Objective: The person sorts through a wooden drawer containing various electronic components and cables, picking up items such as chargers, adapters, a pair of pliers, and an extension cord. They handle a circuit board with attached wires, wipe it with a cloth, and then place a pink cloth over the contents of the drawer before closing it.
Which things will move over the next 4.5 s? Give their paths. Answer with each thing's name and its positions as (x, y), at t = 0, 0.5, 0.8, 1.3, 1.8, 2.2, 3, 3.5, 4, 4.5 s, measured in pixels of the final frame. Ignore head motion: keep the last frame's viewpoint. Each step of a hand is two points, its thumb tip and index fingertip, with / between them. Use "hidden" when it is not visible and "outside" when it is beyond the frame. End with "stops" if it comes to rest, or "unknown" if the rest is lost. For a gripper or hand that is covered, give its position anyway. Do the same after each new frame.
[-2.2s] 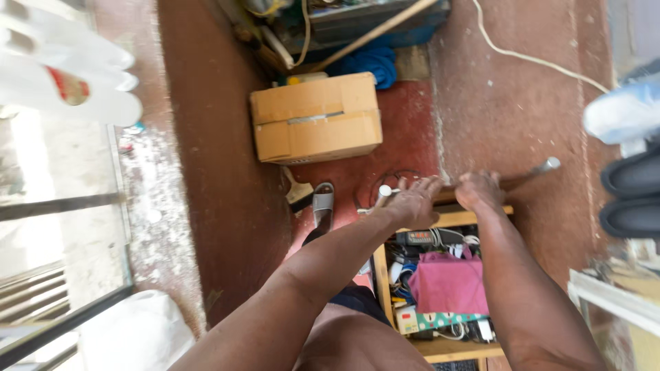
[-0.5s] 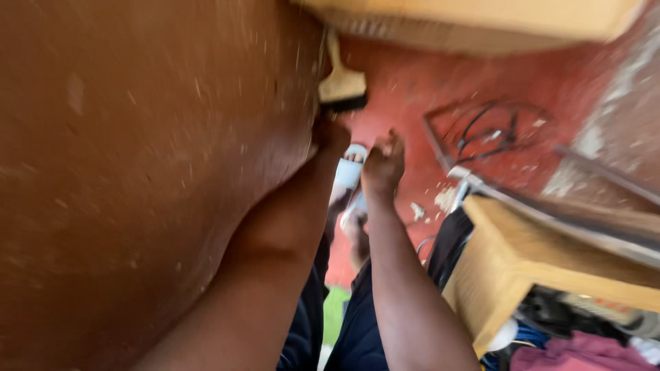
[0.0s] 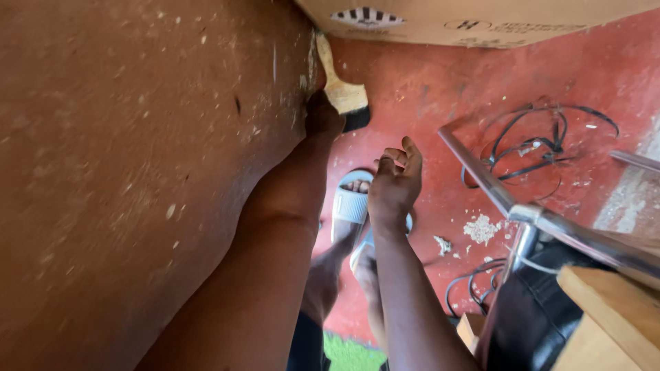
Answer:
wide paintbrush with wooden handle: (343, 93) (338, 136) (334, 262) hidden hidden hidden hidden hidden hidden hidden
left hand: (331, 114)/(318, 91) (354, 154)/(338, 135) (433, 363)/(395, 290) unknown
right hand: (387, 159)/(405, 139) (412, 191)/(425, 171) outside unknown

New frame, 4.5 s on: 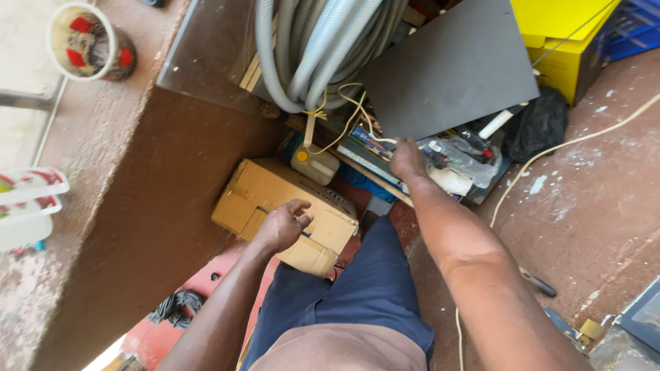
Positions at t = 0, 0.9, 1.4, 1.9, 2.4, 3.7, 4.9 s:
white power strip with cream cord: (367, 121) (371, 150) (366, 187) (378, 347) outside outside outside
left hand: (308, 217)/(304, 205) (359, 134)/(361, 134) (374, 191)/(377, 182) outside outside outside outside
right hand: (398, 152)/(397, 141) (391, 152)/(392, 148) (358, 224)/(369, 194) (375, 330)/(396, 293) outside outside outside

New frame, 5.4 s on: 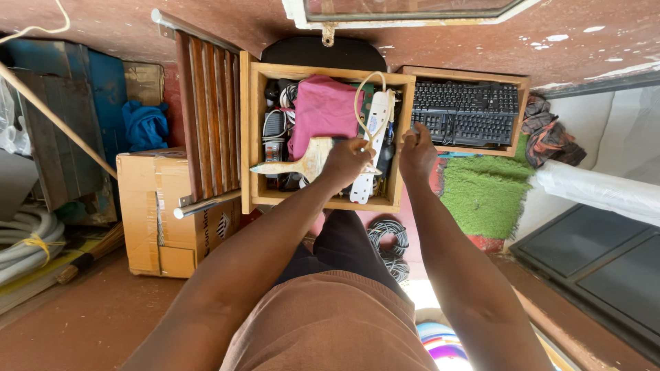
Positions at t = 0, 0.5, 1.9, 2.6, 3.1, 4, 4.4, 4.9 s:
white power strip with cream cord: (372, 144) (365, 129) (272, 197) hidden hidden hidden hidden hidden
clear plastic bag: (10, 124) (10, 124) (10, 124) (10, 124) (10, 124) outside outside outside
left hand: (373, 153)/(372, 152) (363, 173)/(367, 158) (157, 201)/(158, 187) outside outside outside outside outside
right hand: (409, 132)/(410, 124) (386, 141)/(396, 136) (181, 173)/(167, 159) (14, 285)/(10, 275) outside outside outside outside

